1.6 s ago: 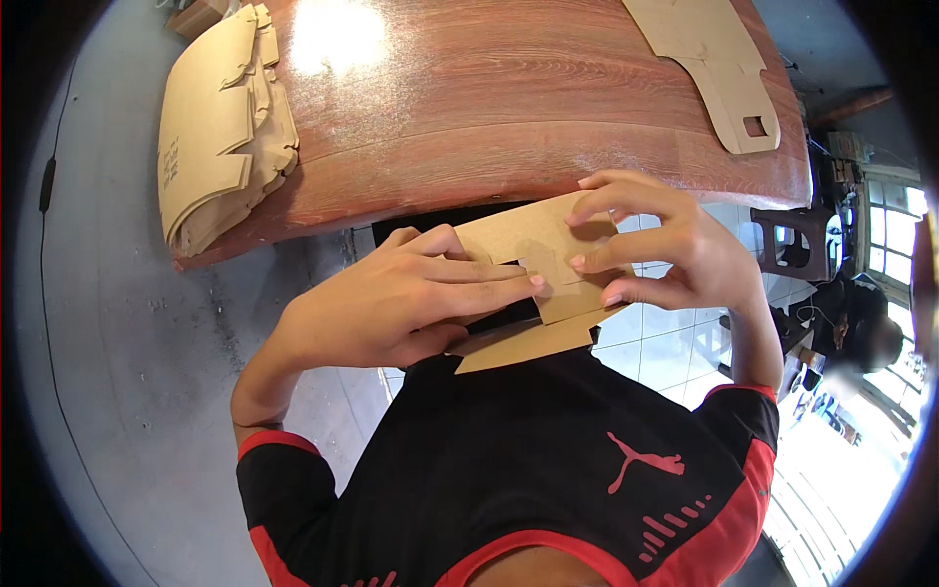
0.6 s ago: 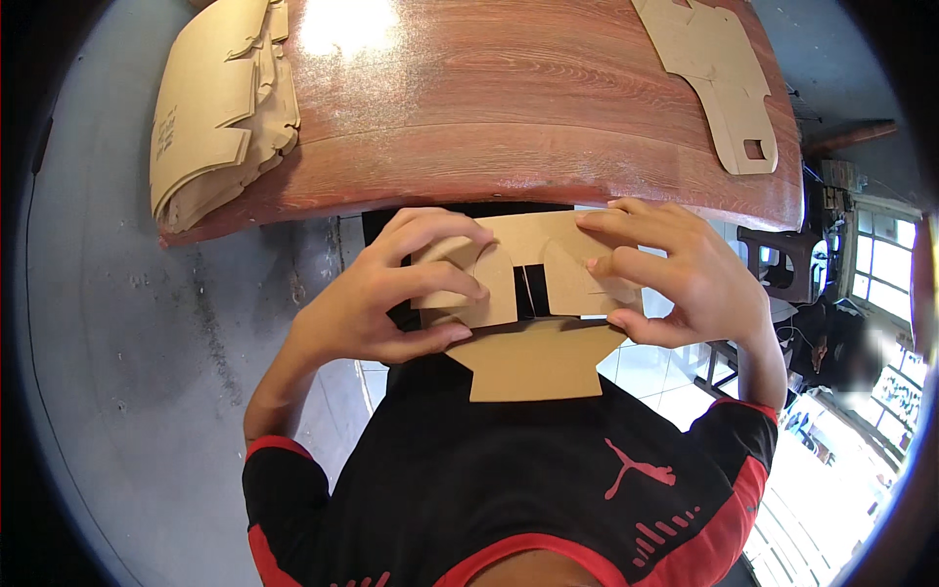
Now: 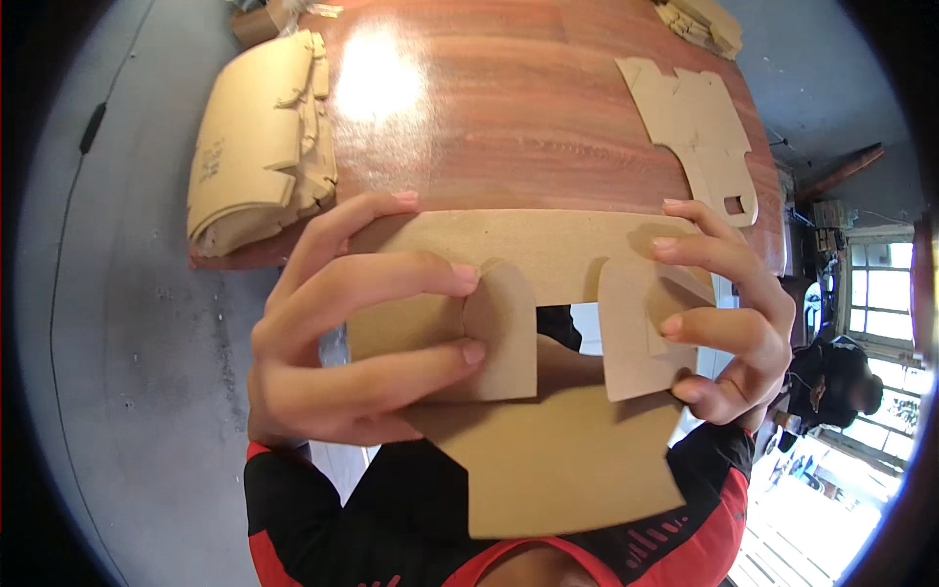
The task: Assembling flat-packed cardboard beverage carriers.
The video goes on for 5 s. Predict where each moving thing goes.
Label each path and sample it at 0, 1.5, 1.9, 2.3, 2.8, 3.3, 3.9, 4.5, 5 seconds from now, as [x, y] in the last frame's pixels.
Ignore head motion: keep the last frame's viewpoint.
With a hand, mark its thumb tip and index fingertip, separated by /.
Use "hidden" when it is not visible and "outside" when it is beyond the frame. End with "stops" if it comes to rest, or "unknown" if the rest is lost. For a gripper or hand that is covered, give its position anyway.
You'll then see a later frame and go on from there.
folded cardboard beverage carrier: [543, 345] [530, 258] [506, 246] [500, 220] [449, 177] [426, 146] [363, 32] outside outside
left hand: [467, 392]/[464, 340] [434, 355]/[395, 281] [409, 356]/[411, 288] [400, 323]/[378, 250] [330, 218]/[370, 189] [434, 245]/[369, 184] [362, 99]/[347, 65] [354, 3]/[332, 10] outside
right hand: [658, 401]/[660, 320] [661, 313]/[650, 238] [649, 296]/[657, 250] [636, 349]/[634, 242] [557, 286]/[568, 189] [478, 248]/[530, 158] [542, 210]/[560, 159] unknown

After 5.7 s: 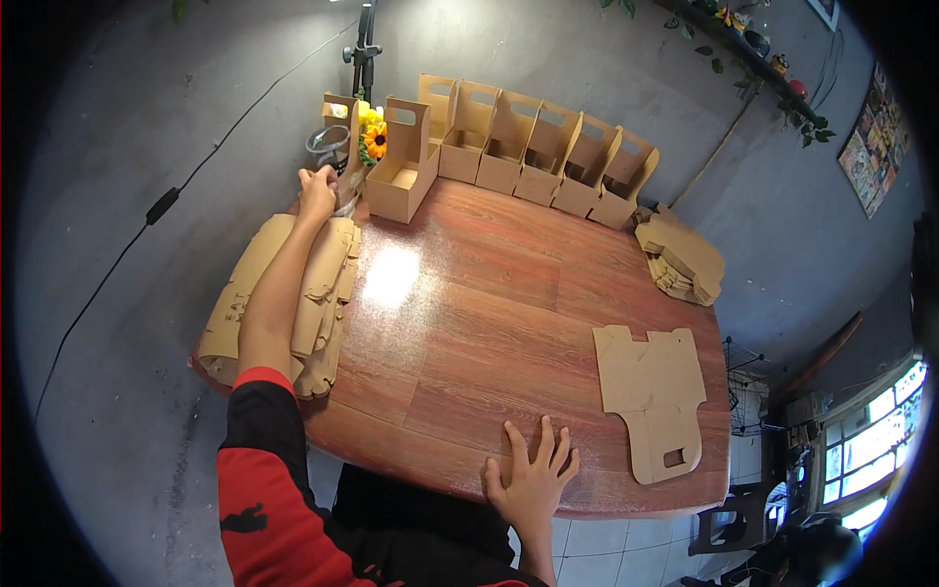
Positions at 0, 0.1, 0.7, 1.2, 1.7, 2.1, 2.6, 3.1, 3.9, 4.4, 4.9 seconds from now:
flat cardboard carrier blank: [651, 393] [651, 393] [651, 393] [651, 393] [651, 393] [651, 393] [651, 393] [651, 393] [485, 390] [479, 397] [476, 398]
left hand: [333, 187]/[332, 172] [330, 183]/[330, 175] [324, 178]/[317, 174] [392, 196]/[398, 169] [366, 196]/[379, 172] [383, 199]/[394, 174] [385, 188]/[392, 176] [385, 248]/[401, 205] [427, 482]/[451, 453] [422, 467]/[440, 462] [419, 464]/[432, 462]

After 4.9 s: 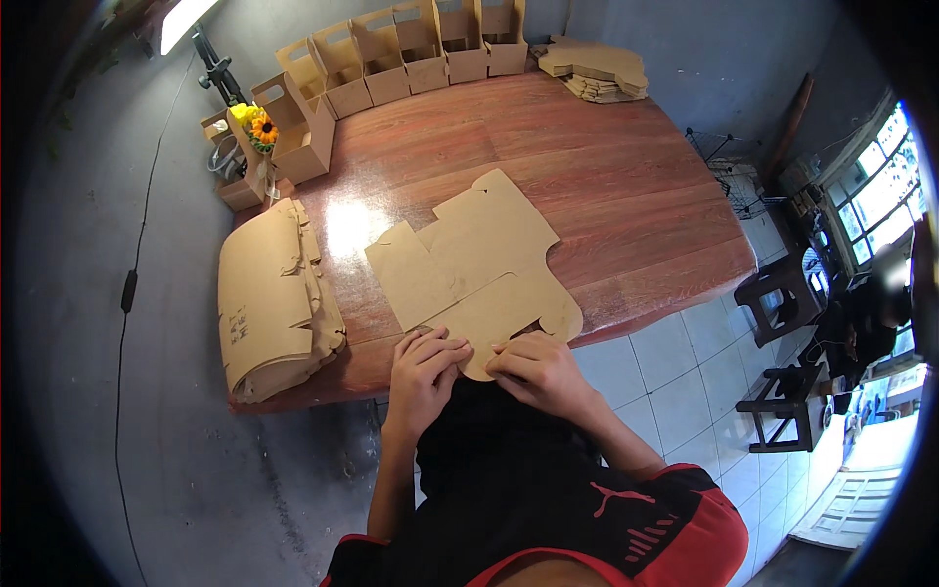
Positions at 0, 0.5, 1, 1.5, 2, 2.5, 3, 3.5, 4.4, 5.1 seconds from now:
stack of small cardboard cutouts: [596, 70] [596, 70] [593, 69] [594, 72] [594, 72] [593, 71] [595, 70] [580, 73] [650, 184] [658, 172]
left hand: [457, 359]/[467, 350] [470, 319]/[483, 284] [571, 85]/[562, 95] [572, 74]/[565, 93] [573, 76]/[574, 82] [574, 63]/[571, 74] [579, 65]/[573, 73] [575, 87]/[567, 87] [642, 220]/[631, 224] [308, 189]/[299, 151]
right hand: [498, 378]/[496, 368] [643, 171]/[650, 159] [628, 81]/[648, 77] [638, 76]/[655, 97] [630, 75]/[654, 102] [633, 74]/[647, 97] [636, 72]/[655, 100] [627, 80]/[642, 100] [708, 214]/[702, 212] [745, 274]/[752, 265]

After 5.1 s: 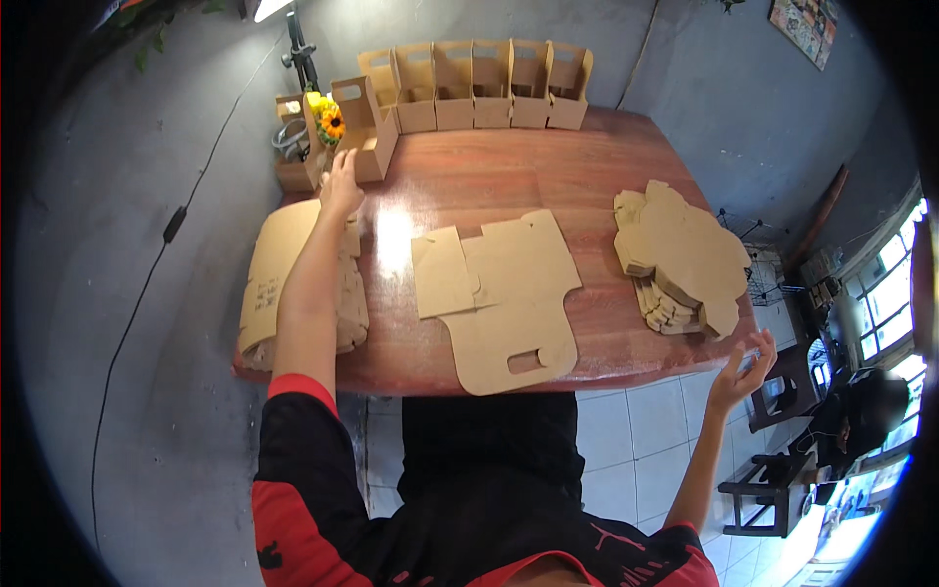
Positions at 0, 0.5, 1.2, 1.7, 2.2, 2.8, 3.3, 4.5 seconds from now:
folded cardboard beverage carrier: [367, 132] [358, 135] [654, 147] [642, 111] [612, 99] [600, 99] [588, 89] [596, 87]
left hand: [351, 188]/[351, 150] [366, 174]/[367, 152] [608, 217]/[627, 206] [505, 236]/[519, 210] [497, 240]/[508, 214] [494, 240]/[505, 214] [496, 240]/[506, 214] [374, 115]/[376, 100]
right hand: [742, 343]/[750, 336] [697, 343]/[708, 331] [638, 233]/[645, 206] [661, 153]/[664, 138] [622, 133]/[625, 119] [608, 124]/[617, 111] [586, 123]/[602, 97] [549, 154]/[566, 143]

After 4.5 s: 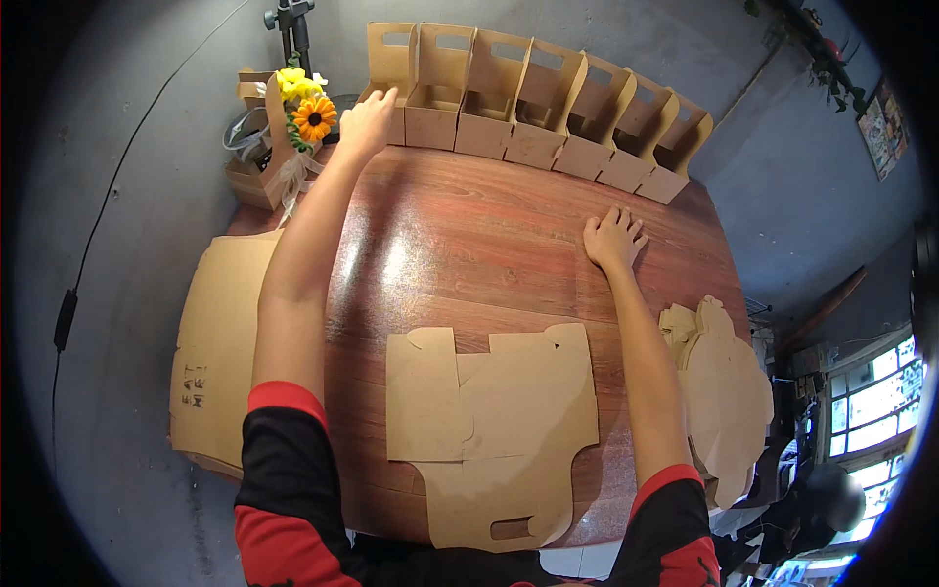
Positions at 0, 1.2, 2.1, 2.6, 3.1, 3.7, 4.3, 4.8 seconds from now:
folded cardboard beverage carrier: [387, 82] [313, 208] [259, 360] [225, 410] [218, 495] outside [326, 584] [380, 492]
left hand: [386, 117]/[393, 97] [330, 267]/[320, 219] [319, 444]/[293, 409] [304, 500]/[286, 453] [304, 585]/[271, 545] unknown
right hand: [596, 221]/[618, 209] [489, 421]/[472, 183] [592, 308]/[626, 238] [553, 291]/[577, 260] [613, 319]/[616, 278] [614, 531]/[628, 469] [524, 486]/[545, 352] [491, 529]/[528, 382]

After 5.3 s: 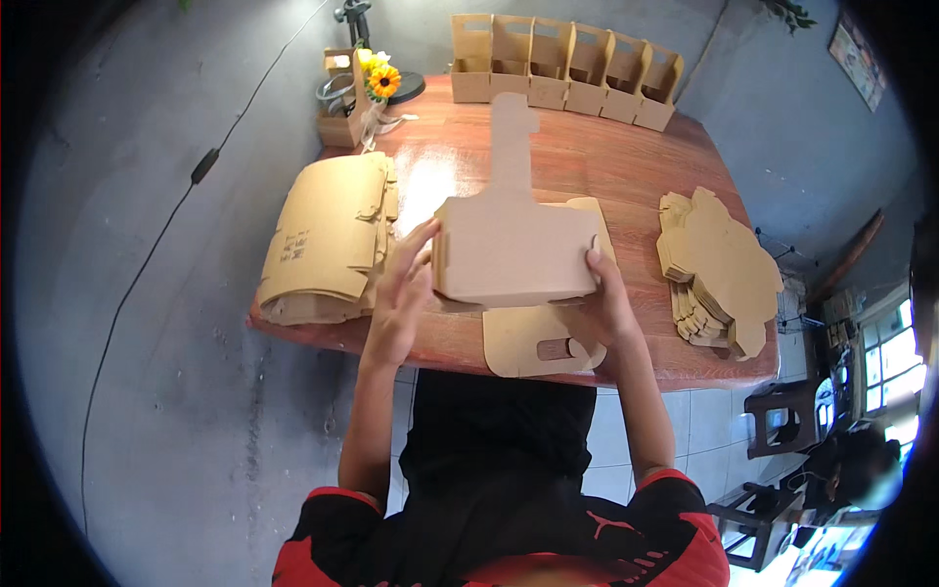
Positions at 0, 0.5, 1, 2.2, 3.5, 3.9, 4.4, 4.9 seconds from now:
folded cardboard beverage carrier: [514, 232] [514, 245] [530, 202] [437, 238] [520, 210] [523, 206] [518, 226] [518, 240]
left hand: [422, 265]/[425, 224] [458, 275]/[463, 228] [399, 232]/[428, 223] [322, 283]/[360, 236] [510, 297]/[494, 289] [514, 306]/[495, 302] [485, 315]/[472, 310] [481, 331]/[460, 327]
right hand: [587, 252]/[565, 235] [607, 254]/[565, 254] [671, 256]/[603, 223] [547, 340]/[533, 279] [544, 317]/[545, 254] [540, 314]/[550, 266] [517, 330]/[514, 284] [500, 343]/[501, 300]

